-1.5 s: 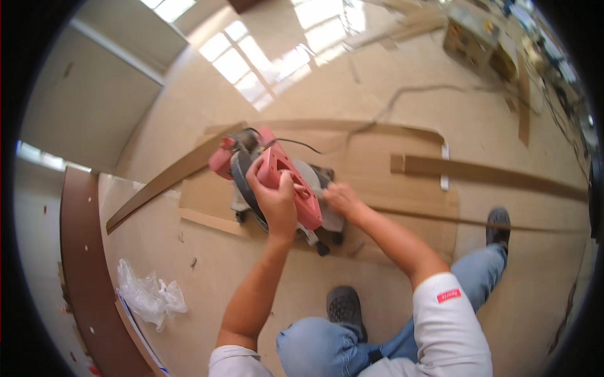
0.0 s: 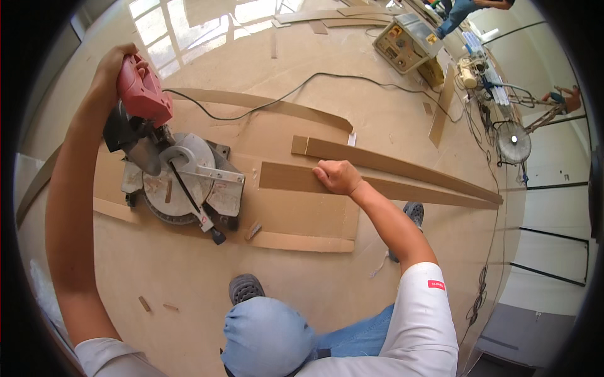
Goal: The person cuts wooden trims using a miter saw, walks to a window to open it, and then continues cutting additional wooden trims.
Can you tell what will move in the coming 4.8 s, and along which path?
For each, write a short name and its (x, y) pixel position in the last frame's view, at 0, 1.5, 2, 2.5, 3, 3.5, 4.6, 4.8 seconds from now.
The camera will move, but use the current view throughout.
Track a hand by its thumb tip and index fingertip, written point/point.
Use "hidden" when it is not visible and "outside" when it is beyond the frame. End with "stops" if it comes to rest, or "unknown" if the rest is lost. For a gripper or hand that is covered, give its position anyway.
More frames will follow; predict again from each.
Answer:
red and grey miter saw: (162, 146) (161, 150) (162, 147) (155, 147) (162, 143) (159, 143) (164, 159) (164, 159)
long brown wooden trim: (396, 190) (401, 133) stops
long brown wooden trim: (406, 168) (419, 230) (367, 228) (323, 209) (312, 205) (308, 203) (319, 202) (319, 202)
left hand: (138, 45)/(139, 53) (135, 53)/(136, 59) (147, 38)/(149, 44) (145, 37)/(146, 46) (144, 35)/(157, 42) (145, 37)/(148, 47) (145, 58)/(147, 63) (146, 59)/(148, 63)
right hand: (315, 170)/(324, 172) (315, 247)/(314, 234) (295, 230)/(307, 217) (243, 189)/(256, 179) (245, 185)/(248, 179) (230, 188)/(239, 179) (221, 188)/(230, 178) (219, 188)/(229, 179)

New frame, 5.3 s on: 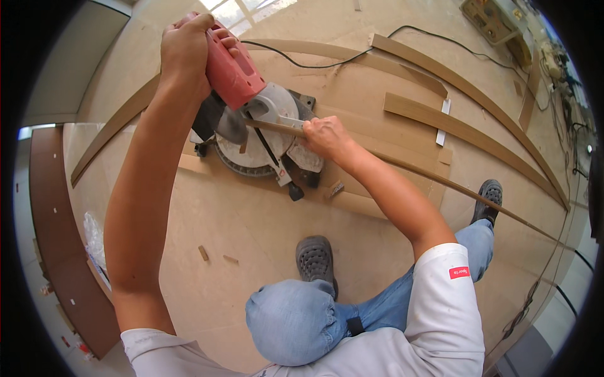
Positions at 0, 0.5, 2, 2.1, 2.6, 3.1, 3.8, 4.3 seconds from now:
red and grey miter saw: (245, 115) (250, 116) (238, 106) (225, 112) (234, 98) (236, 101) (237, 93) (224, 102)
long brown wooden trim: (415, 170) (413, 169) (431, 172) (426, 170) (433, 191) (465, 199) (488, 117) (488, 117)
left hand: (214, 18)/(211, 19) (217, 25)/(214, 27) (195, 13)/(200, 16) (189, 11)/(196, 16) outside/(216, 0) (196, 7)/(200, 14) outside/(194, 6) (187, 16)/(190, 22)
right hand: (303, 137)/(312, 133) (305, 134)/(311, 134) (317, 146)/(325, 133) (323, 161)/(335, 141) (339, 186)/(359, 174) (357, 203)/(373, 190) (433, 112)/(439, 103) (440, 124)/(440, 116)

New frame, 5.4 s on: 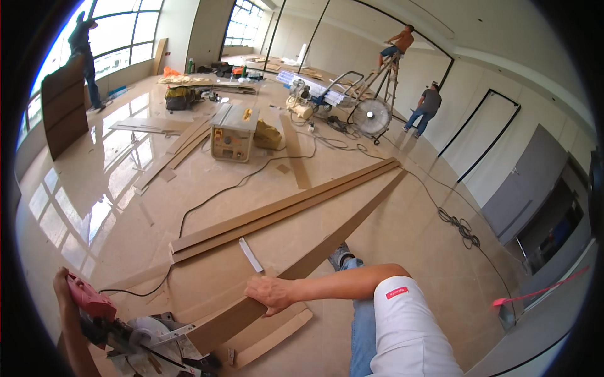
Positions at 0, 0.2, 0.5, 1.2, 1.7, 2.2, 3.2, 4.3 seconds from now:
long brown wooden trim: (321, 253) (330, 268) (286, 284) (250, 302) (244, 304) (240, 303) (243, 305) (250, 300)
left hand: (62, 263)/(66, 269) (62, 269)/(66, 275) (70, 253)/(75, 256) (69, 258)/(70, 261) (66, 258)/(71, 264) (64, 256)/(69, 260) (64, 257)/(68, 263) (82, 277)/(75, 277)
right hand: (266, 314)/(253, 296) (284, 325)/(280, 312) (251, 317)/(256, 303) (198, 328)/(195, 323) (191, 335)/(189, 327) (191, 336)/(191, 327) (194, 338)/(192, 330) (189, 341)/(193, 333)

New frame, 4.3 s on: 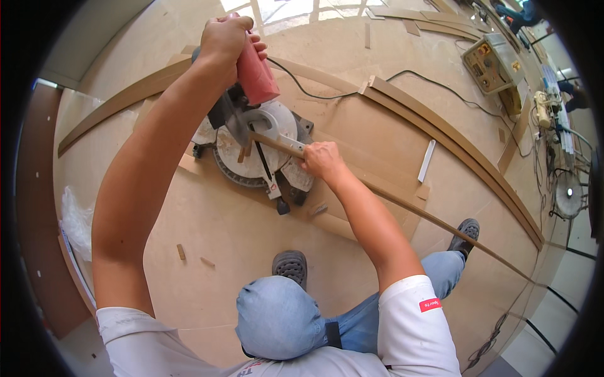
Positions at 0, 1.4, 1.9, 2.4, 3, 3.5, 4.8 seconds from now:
red and grey miter saw: (245, 121) (253, 132) (250, 138) (254, 117) (260, 115) (252, 111) (231, 118)
long brown wooden trim: (401, 202) (412, 209) (418, 211) (409, 205) (426, 208) (449, 209) (482, 188)
left hand: (256, 23)/(242, 21) (277, 93)/(258, 75) (292, 150)/(272, 129) (257, 23)/(255, 27) (261, 2)/(255, 10) (252, 7)/(251, 15) (204, 31)/(207, 35)
right hand: (301, 162)/(312, 159) (299, 161)/(307, 158) (300, 161)/(307, 158) (307, 164)/(320, 151) (349, 196)/(367, 179) (388, 194)/(403, 180) (410, 123)/(414, 114)

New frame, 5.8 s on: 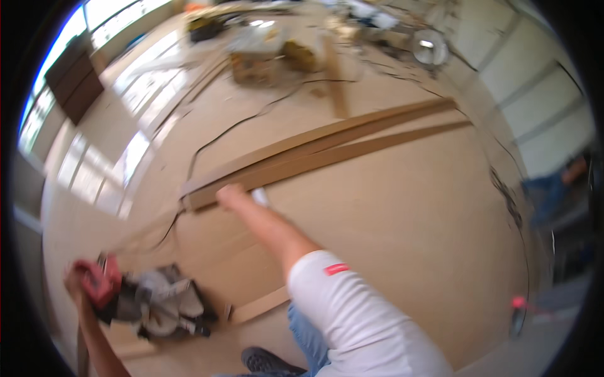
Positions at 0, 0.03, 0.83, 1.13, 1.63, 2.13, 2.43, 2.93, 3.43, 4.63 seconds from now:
red and grey miter saw: (132, 297) (138, 298) (146, 299) (143, 292) (140, 296) (140, 296) (140, 296) (140, 296) (140, 296) (133, 290)
left hand: (85, 269)/(82, 268) (86, 270)/(81, 266) (76, 253)/(79, 258) (73, 252)/(75, 255) (68, 294)/(71, 306) outside outside unknown
right hand: (229, 203)/(229, 200) (230, 203)/(230, 200) (237, 213)/(238, 213) (236, 221)/(238, 219) (230, 231)/(235, 229) (203, 231)/(204, 230) (211, 227)/(213, 225) (241, 197)/(246, 199) (258, 181)/(262, 185) (81, 257)/(84, 240)

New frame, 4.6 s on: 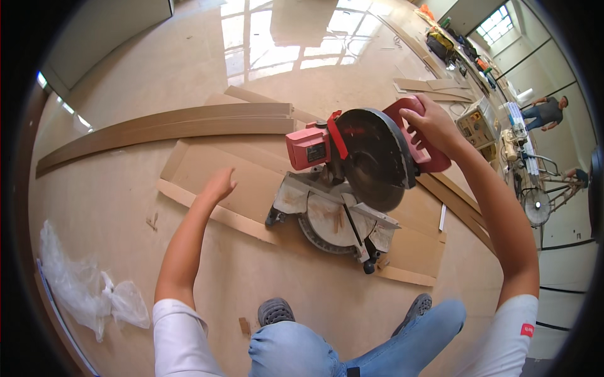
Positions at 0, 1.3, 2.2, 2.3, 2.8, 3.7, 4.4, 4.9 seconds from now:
pair of long brown wooden trims: (160, 126) (195, 122) (184, 115) (165, 114) (157, 124) (226, 124) (181, 95) (158, 202)
left hand: (235, 183)/(233, 169) (255, 131)/(258, 111) (257, 123)/(262, 103) (259, 122)/(265, 102) (235, 140)/(241, 119) (249, 141)/(254, 122) (246, 92)/(248, 78) (232, 235)/(236, 210)
right hand: (404, 112)/(408, 105) (405, 119)/(410, 117) (409, 114)/(410, 118) (410, 117)/(411, 120) (412, 118)/(411, 121) (403, 119)/(408, 118) (403, 117)/(405, 121) (397, 104)/(401, 119)

